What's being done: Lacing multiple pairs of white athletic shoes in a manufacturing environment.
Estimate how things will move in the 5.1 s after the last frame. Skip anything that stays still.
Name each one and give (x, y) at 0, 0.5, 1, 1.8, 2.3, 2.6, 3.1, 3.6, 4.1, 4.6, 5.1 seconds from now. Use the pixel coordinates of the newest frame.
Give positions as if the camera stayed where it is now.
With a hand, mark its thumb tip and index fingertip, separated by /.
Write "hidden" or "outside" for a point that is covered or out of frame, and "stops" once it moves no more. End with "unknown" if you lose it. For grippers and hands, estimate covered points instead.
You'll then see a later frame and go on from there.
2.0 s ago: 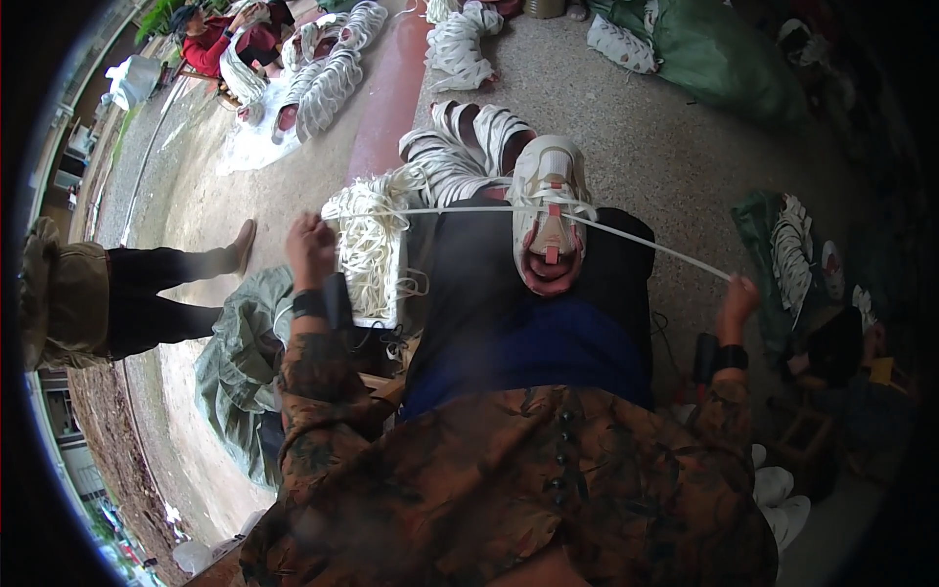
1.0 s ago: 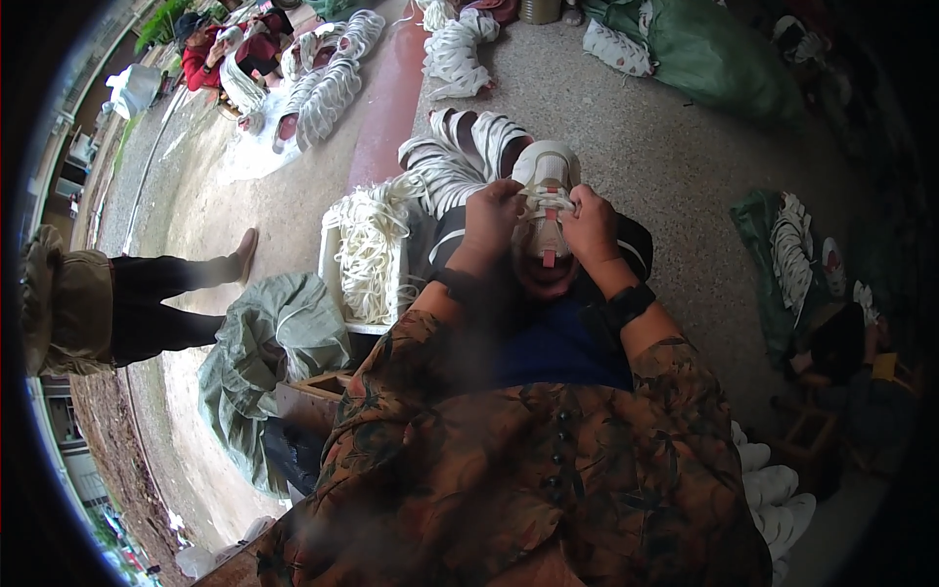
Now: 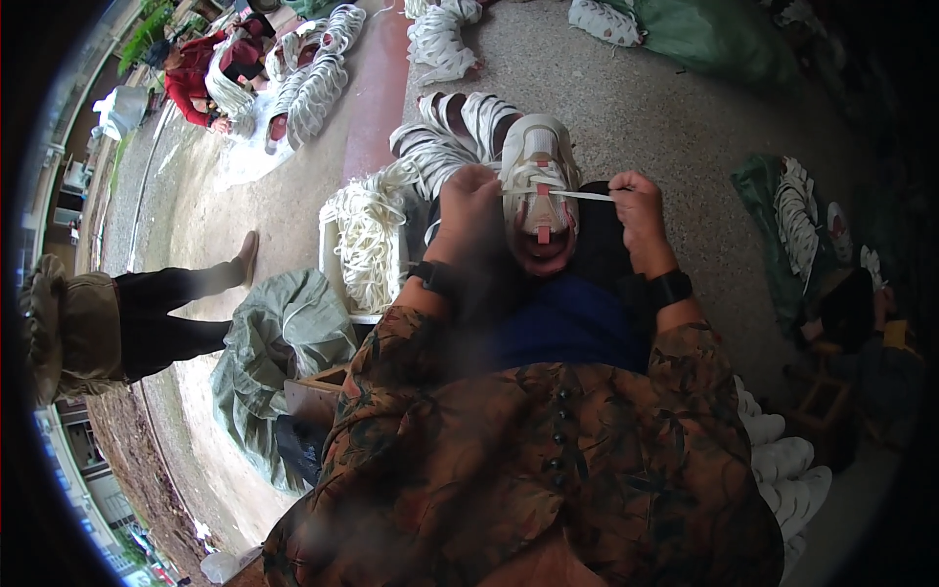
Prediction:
left hand: (495, 182)/(486, 176) (521, 210)/(511, 190) (504, 200)/(502, 183) (529, 188)/(530, 165) (526, 207)/(528, 194) (525, 202)/(530, 184) (534, 190)/(533, 186) (517, 199)/(514, 195) (370, 239)/(369, 239) (340, 308)/(338, 310) (496, 220)/(493, 226)
right hand: (618, 193)/(618, 190) (590, 201)/(594, 179) (575, 186)/(568, 175) (553, 173)/(558, 174) (563, 180)/(568, 184) (554, 184)/(559, 185) (548, 176)/(554, 174) (567, 198)/(547, 188) (687, 221)/(690, 226) (726, 307)/(727, 311) (598, 207)/(605, 211)

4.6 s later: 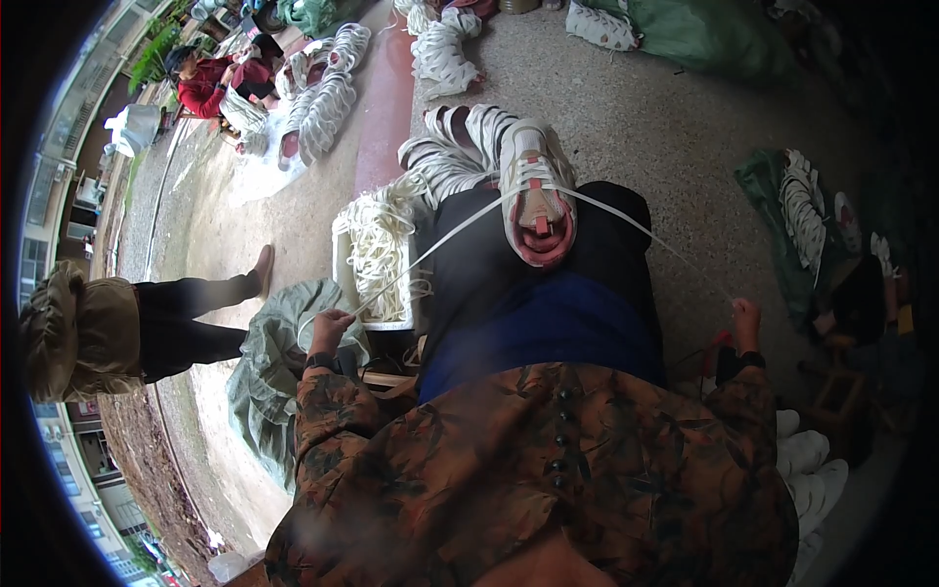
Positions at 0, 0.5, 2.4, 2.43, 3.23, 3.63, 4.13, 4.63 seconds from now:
white and pink shoe upper: (537, 192) (537, 192) (535, 193) (534, 193) (536, 175) (538, 172) (535, 164) (529, 173)
left hand: (352, 314)/(351, 317) (495, 222)/(493, 228) (490, 219)/(485, 223) (487, 212)/(487, 220) (512, 182)/(516, 195) (520, 192)/(514, 193) (518, 206)/(515, 206) (508, 201)/(503, 199)
right hand: (734, 302)/(734, 306) (595, 206)/(601, 209) (552, 189)/(559, 193) (544, 189)/(552, 191) (544, 203)/(533, 189) (539, 201)/(534, 194) (532, 197)/(528, 196) (546, 188)/(547, 188)

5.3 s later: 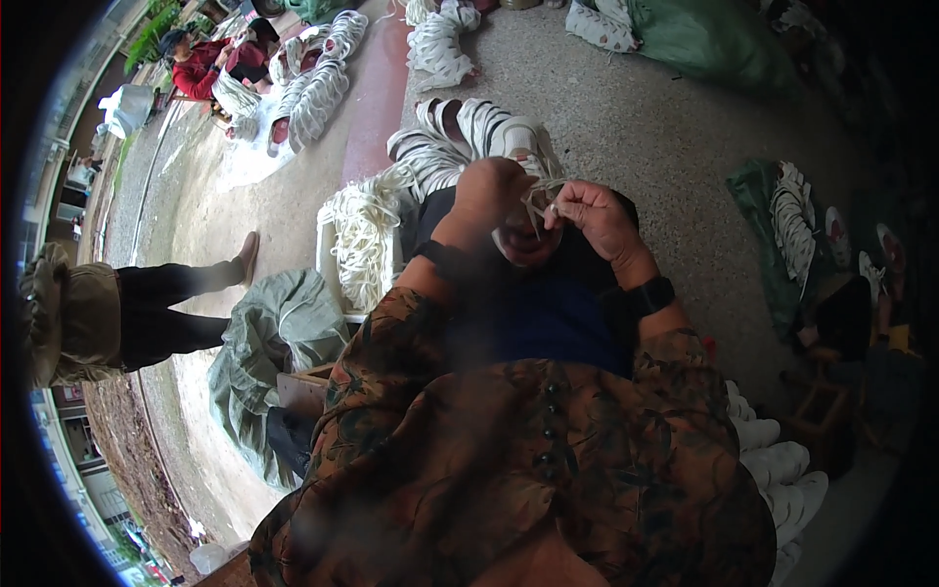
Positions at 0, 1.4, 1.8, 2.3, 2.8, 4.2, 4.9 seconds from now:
white and pink shoe upper: (528, 191) (526, 193) (526, 192) (526, 192) (526, 193) (530, 189) (528, 169)
white shoelace: (540, 191) (528, 188) (525, 188) (525, 182) (525, 179) (524, 180) (528, 173)
left hand: (520, 190)/(513, 186) (498, 201)/(495, 202) (371, 219)/(371, 220) (384, 252)/(379, 258) (495, 196)/(493, 207) (508, 196)/(498, 200) (499, 202)/(498, 204)
right hand: (561, 204)/(560, 212) (571, 205)/(571, 207) (656, 200)/(655, 203) (662, 225)/(667, 228) (558, 189)/(560, 192) (558, 200)/(561, 199) (511, 202)/(510, 200)

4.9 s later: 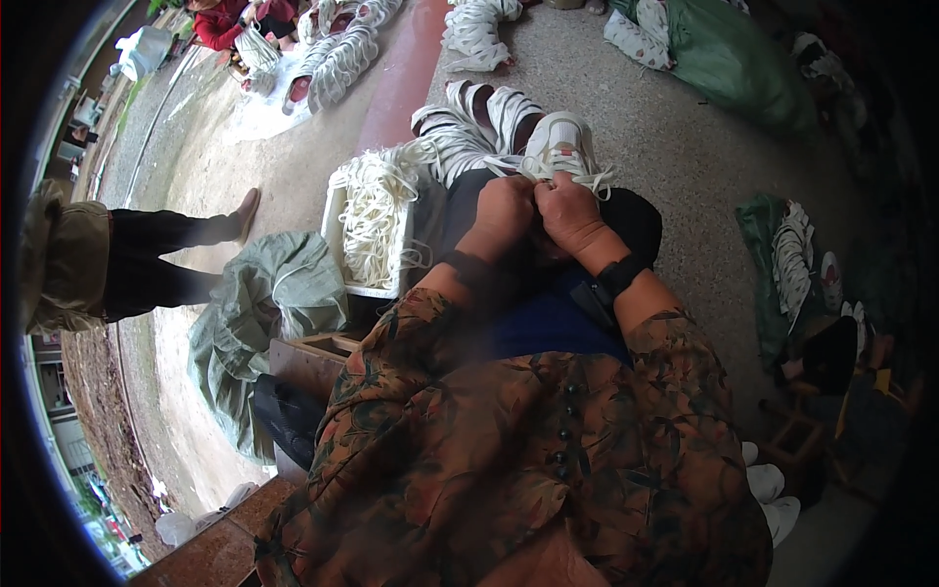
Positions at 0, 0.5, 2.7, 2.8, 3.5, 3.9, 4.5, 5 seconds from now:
white and pink shoe upper: (562, 164) (561, 174) (679, 146) (680, 150) hidden hidden hidden hidden
white shoelace: (566, 169) (578, 190) (724, 118) (719, 116) hidden hidden hidden hidden
stack of laced white shoe uppers: hidden hidden (554, 180) (554, 179) (567, 173) (579, 175) (748, 294) (652, 353)
left hand: (533, 191)/(530, 194) (563, 192)/(556, 187) (524, 198)/(519, 198) (526, 198)/(521, 197) (528, 182)/(527, 186) (534, 169)/(546, 174) (559, 198)/(553, 179) (552, 196)/(556, 182)
right hand: (547, 194)/(545, 191) (592, 213)/(601, 216) (695, 206)/(702, 179) (687, 209)/(695, 181) (545, 250)/(566, 234) (541, 257)/(554, 247) (709, 320)/(721, 322) (619, 375)/(619, 372)

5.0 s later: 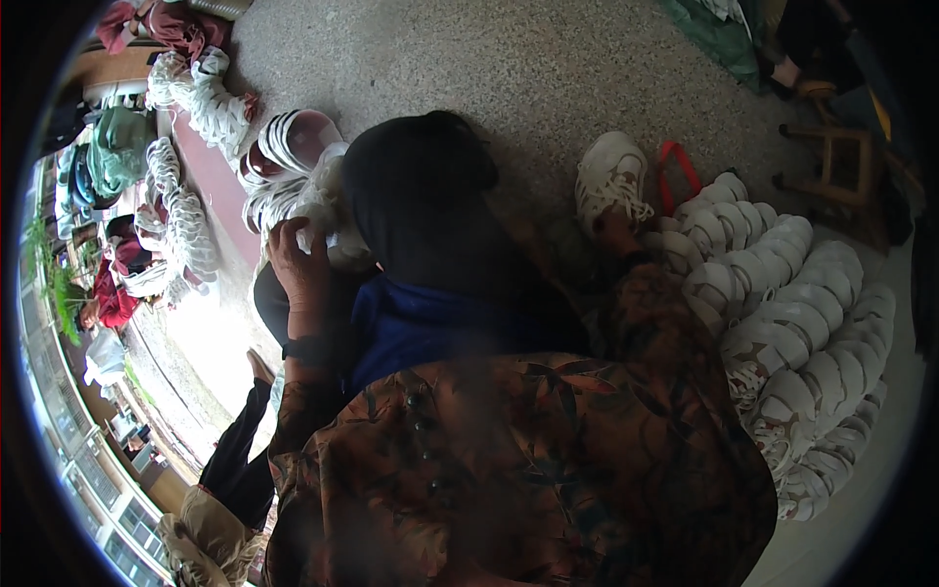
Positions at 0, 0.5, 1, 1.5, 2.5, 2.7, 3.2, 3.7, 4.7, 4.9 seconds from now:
stack of nested white shoe uppers: (288, 148) (288, 148) (288, 148) (285, 150) (177, 179) (228, 223) (287, 258) (293, 235) (305, 226) (308, 225)
left hand: (317, 231)/(305, 222) (284, 214)/(279, 213) (233, 204)/(239, 206) (237, 182)/(250, 188) (162, 271)/(154, 228) (215, 341)/(192, 309) (324, 317)/(309, 300) (337, 295)/(327, 270) (333, 267)/(273, 251) (335, 273)/(280, 257)
right hand: (595, 234)/(595, 228) (582, 170)/(583, 166) (293, 84)/(296, 89) (300, 140)/(309, 142) (225, 188)/(219, 170) (292, 269)/(284, 248) (280, 262)/(288, 239) (314, 216)/(330, 209) (332, 224)/(318, 191) (340, 232)/(320, 198)

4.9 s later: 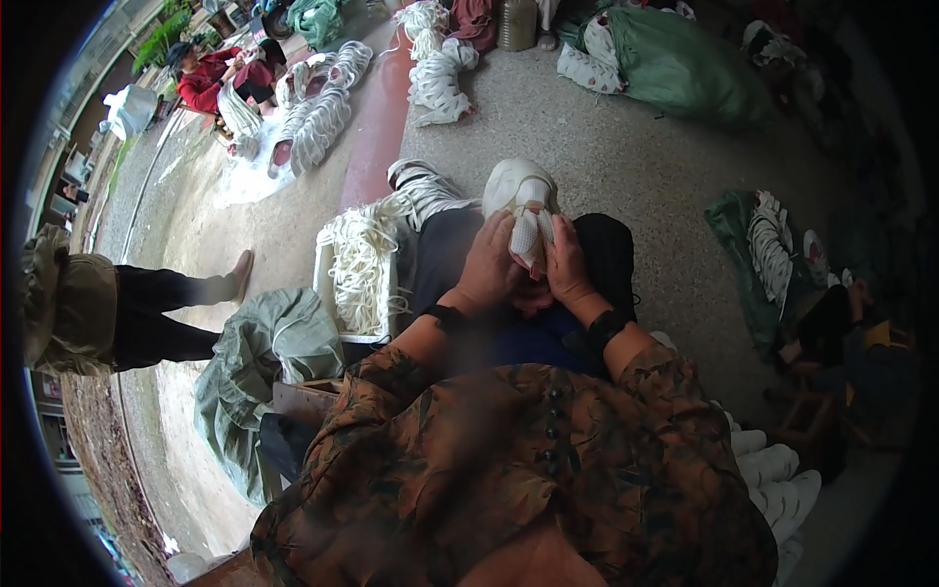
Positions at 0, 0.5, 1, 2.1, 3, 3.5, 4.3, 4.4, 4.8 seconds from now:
white shoelace: hidden hidden hidden hidden hidden (372, 257) (483, 223) (485, 237) (518, 266)
left hand: (528, 259)/(513, 215) (518, 260)/(505, 228) (502, 260)/(505, 237) (522, 276)/(508, 247) (391, 260)/(382, 252) (443, 259)/(447, 252) (334, 187)/(342, 199) (334, 220)/(329, 231) (473, 238)/(476, 240)
right hand: (547, 243)/(557, 216) (532, 266)/(543, 220) (514, 287)/(507, 250) (533, 252)/(547, 217) (615, 248)/(623, 232) (570, 235)/(575, 207) (654, 234)/(659, 235) (641, 231)/(644, 235) (575, 251)/(582, 253)

